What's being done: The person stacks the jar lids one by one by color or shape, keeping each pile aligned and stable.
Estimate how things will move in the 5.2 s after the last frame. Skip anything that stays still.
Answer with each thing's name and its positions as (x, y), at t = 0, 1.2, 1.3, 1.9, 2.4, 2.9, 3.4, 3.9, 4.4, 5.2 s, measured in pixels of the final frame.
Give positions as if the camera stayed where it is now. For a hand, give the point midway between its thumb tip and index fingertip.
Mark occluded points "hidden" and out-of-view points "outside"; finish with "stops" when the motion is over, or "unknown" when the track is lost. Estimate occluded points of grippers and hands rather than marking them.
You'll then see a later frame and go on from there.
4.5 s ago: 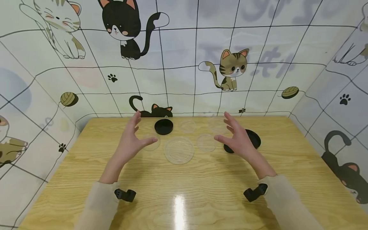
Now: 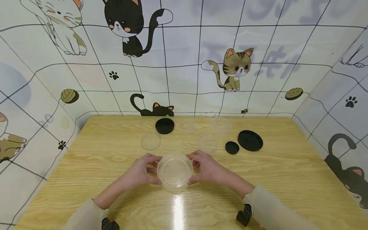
left hand: (164, 171) (165, 170) (165, 170) (164, 163) (191, 132) (209, 116) (211, 117) (213, 120) (215, 122) (215, 126)
right hand: (189, 170) (190, 170) (190, 170) (193, 164) (224, 130) (240, 115) (235, 121) (232, 122) (232, 125) (231, 126)

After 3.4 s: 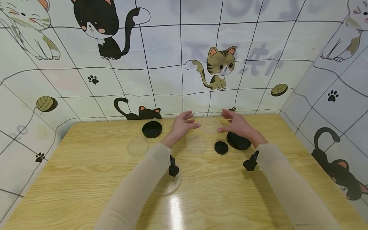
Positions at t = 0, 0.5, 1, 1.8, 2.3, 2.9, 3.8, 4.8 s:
medium-large clear plastic lid: (209, 126) (209, 126) (209, 126) (209, 126) (209, 126) (210, 127) (212, 122) (187, 138)
left hand: (199, 118) (201, 120) (202, 123) (203, 126) (204, 127) (204, 127) (206, 121) (179, 139)
right hand: (223, 120) (220, 122) (220, 124) (219, 126) (219, 126) (219, 126) (223, 122) (200, 139)

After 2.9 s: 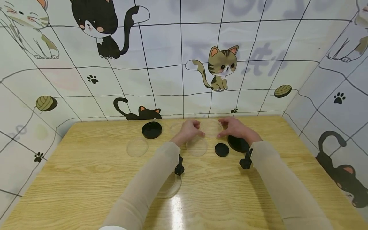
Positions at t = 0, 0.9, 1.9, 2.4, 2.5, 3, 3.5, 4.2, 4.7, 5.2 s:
medium-large clear plastic lid: (210, 128) (213, 123) (187, 139) (173, 155) (171, 157) (164, 169) (162, 173) (161, 175) stops
left hand: (205, 128) (207, 122) (178, 141) (162, 158) (160, 163) (154, 175) (152, 178) (151, 180) (151, 180) (153, 175)
right hand: (220, 127) (224, 123) (200, 141) (185, 156) (182, 160) (176, 171) (172, 174) (171, 176) (171, 177) (172, 172)

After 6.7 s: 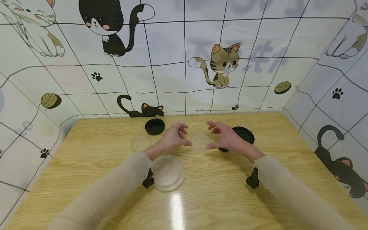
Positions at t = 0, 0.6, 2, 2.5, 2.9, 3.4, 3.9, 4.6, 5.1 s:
medium clear plastic lid: (199, 142) (199, 142) (197, 143) (190, 142) (175, 153) (166, 164) (164, 168) stops
left hand: (192, 135) (194, 140) (191, 143) (184, 143) (168, 154) (158, 168) (156, 171) (156, 171) (151, 165)
right hand: (209, 135) (210, 140) (205, 143) (201, 142) (187, 152) (176, 164) (174, 168) (173, 168) (173, 154)

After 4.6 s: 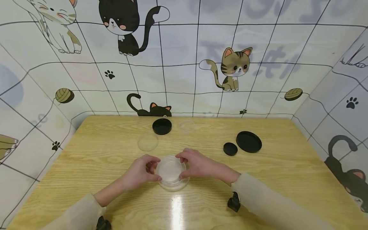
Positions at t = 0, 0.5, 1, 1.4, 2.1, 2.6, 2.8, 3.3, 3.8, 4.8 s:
smaller clear plastic lid: (147, 142) (147, 142) (147, 142) (147, 142) (147, 142) (147, 142) (148, 141) (149, 142) (150, 143) (160, 142)
left hand: (163, 171) (158, 164) (143, 145) (137, 141) (141, 139) (143, 140) (143, 141) (145, 143) (146, 144) (153, 143)
right hand: (180, 168) (180, 154) (173, 144) (168, 141) (164, 145) (162, 143) (162, 143) (160, 142) (160, 142) (170, 141)

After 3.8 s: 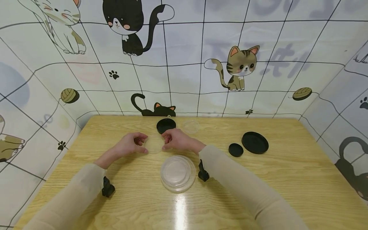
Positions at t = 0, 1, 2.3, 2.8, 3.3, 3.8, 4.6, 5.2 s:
smaller clear plastic lid: (154, 144) (164, 142) (175, 167) stops
left hand: (150, 144) (157, 144) (168, 170) (169, 170) (169, 170) (169, 170) (170, 165) (180, 135)
right hand: (164, 143) (174, 141) (185, 167) (184, 167) (184, 167) (183, 167) (187, 157) (199, 126)

